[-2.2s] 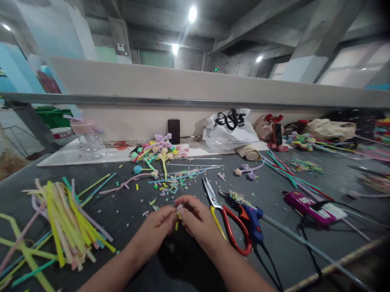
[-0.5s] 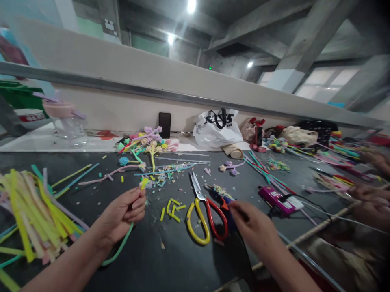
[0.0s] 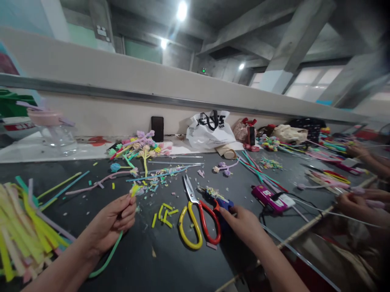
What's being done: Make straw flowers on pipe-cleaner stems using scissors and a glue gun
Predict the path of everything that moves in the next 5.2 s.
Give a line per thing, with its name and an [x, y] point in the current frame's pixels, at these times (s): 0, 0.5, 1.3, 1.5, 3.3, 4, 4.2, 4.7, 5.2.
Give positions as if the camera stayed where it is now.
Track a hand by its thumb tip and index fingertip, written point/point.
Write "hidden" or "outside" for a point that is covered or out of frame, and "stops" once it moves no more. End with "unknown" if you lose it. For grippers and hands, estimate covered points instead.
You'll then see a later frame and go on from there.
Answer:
blue hot glue gun: [223, 205] [219, 193] [183, 207] [174, 211] [166, 218] [172, 218] stops
right hand: [221, 207]/[227, 217] [228, 199]/[217, 199] unknown

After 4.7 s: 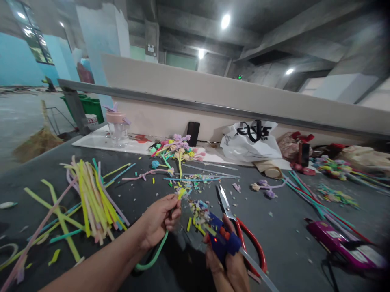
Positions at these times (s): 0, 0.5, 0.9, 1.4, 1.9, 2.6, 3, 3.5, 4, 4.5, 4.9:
straw flower on green pipe-cleaner stem: [167, 233] [166, 234] [166, 235] [166, 235] [164, 233] [164, 235] [165, 235] [165, 227] [186, 204] [183, 214] [183, 217]
blue hot glue gun: [221, 236] [221, 235] [218, 235] [218, 236] [229, 234] [268, 229] [271, 226] stops
short yellow straw piece: hidden hidden hidden hidden hidden hidden hidden [189, 203] [199, 189] stops
left hand: [180, 200]/[179, 207] [180, 201]/[178, 208] [180, 202]/[178, 209] [180, 202]/[178, 209] [177, 199]/[176, 208] [178, 202]/[175, 212] [179, 201]/[177, 211] [176, 196]/[175, 203] [192, 179]/[191, 183] [194, 188]/[195, 193] [195, 190]/[197, 197]
right hand: [212, 245]/[219, 216] [212, 246]/[221, 219] [211, 247]/[218, 221] [211, 249]/[219, 221] [228, 249]/[222, 229] [272, 220]/[264, 229] [231, 225]/[227, 227] [203, 208]/[196, 204] [203, 185]/[201, 189] [207, 185]/[205, 186] [205, 188]/[204, 189]

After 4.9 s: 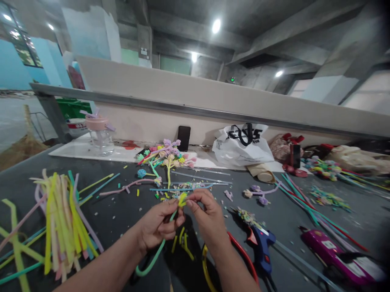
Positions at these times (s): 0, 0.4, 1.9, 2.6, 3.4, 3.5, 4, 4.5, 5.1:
straw flower on green pipe-cleaner stem: [163, 239] [163, 242] [165, 229] [163, 232] [166, 238] [164, 238] [161, 236] [160, 237] [164, 235]
short yellow straw piece: [183, 204] [184, 204] [184, 195] [184, 196] [186, 199] [186, 200] [183, 202] [182, 204] [181, 199]
left hand: [179, 203]/[181, 212] [179, 206]/[182, 215] [180, 195]/[180, 207] [181, 200]/[180, 211] [182, 202]/[181, 212] [183, 204]/[182, 213] [180, 203]/[181, 212] [179, 204]/[181, 215] [177, 201]/[174, 211]
right hand: [190, 202]/[188, 203] [191, 202]/[190, 205] [192, 198]/[192, 202] [197, 199]/[195, 202] [190, 206]/[190, 200] stops

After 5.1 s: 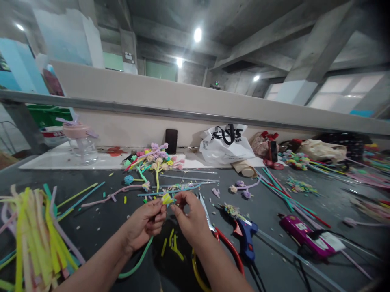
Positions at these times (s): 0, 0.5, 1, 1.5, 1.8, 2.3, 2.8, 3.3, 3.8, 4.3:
straw flower on green pipe-cleaner stem: [152, 238] [153, 238] [154, 239] [156, 242] [154, 240] [153, 241] [154, 243] [152, 243] [152, 242] [171, 200]
short yellow straw piece: [168, 200] [169, 203] [170, 202] [171, 204] [169, 202] [169, 203] [170, 206] [170, 208] [170, 207] hidden
left hand: [164, 203]/[162, 213] [166, 205]/[162, 215] [166, 206]/[162, 214] [168, 209]/[163, 216] [166, 205]/[161, 214] [167, 208]/[161, 214] [167, 209]/[163, 216] [168, 210]/[164, 215] [168, 208]/[163, 215] [163, 208]/[166, 214]
right hand: [176, 208]/[176, 202] [176, 207]/[175, 209] [175, 206]/[173, 210] [176, 206]/[176, 211] [177, 203]/[175, 203] [176, 205]/[175, 207] [176, 206]/[177, 208] [175, 208]/[177, 210] [176, 205]/[178, 207] [175, 206]/[175, 194]

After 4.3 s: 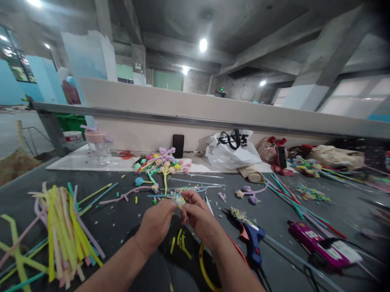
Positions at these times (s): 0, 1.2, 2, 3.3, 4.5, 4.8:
straw flower on green pipe-cleaner stem: [179, 201] [181, 209] [184, 207] [156, 231] [160, 233] [162, 232]
left hand: [172, 208]/[174, 215] [179, 214]/[176, 222] [181, 210]/[180, 216] [170, 201]/[167, 208] [178, 205]/[174, 217] [177, 204]/[172, 219]
right hand: [184, 206]/[183, 195] [185, 214]/[181, 209] [187, 214]/[180, 205] [188, 200]/[192, 188] [177, 206]/[184, 204] [175, 210]/[183, 202]

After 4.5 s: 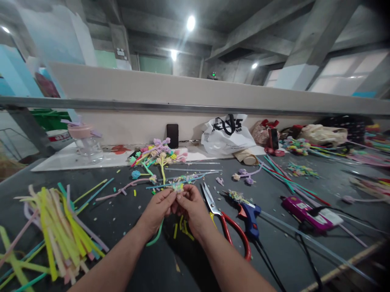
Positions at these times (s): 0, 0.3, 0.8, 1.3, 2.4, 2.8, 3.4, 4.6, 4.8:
straw flower on green pipe-cleaner stem: [162, 221] [164, 221] [161, 221] [160, 223] [166, 224] [176, 229] [176, 239] [173, 244] [172, 248]
blue hot glue gun: [249, 213] [249, 213] [249, 213] [249, 213] [257, 219] [236, 230] [222, 225] [227, 230] [228, 228]
left hand: [178, 193]/[175, 205] [177, 193]/[173, 207] [171, 192]/[169, 198] [170, 192]/[171, 201] [176, 190]/[177, 201] [184, 194]/[185, 203] [184, 197]/[186, 209] [185, 201]/[182, 214] [184, 203]/[181, 216]
right hand: [177, 195]/[184, 191] [176, 198]/[183, 190] [178, 221]/[175, 208] [235, 231]/[227, 223] [260, 232]/[249, 225] [226, 248]/[221, 225] [217, 245]/[218, 216] [220, 247]/[215, 225] [220, 247]/[214, 232]

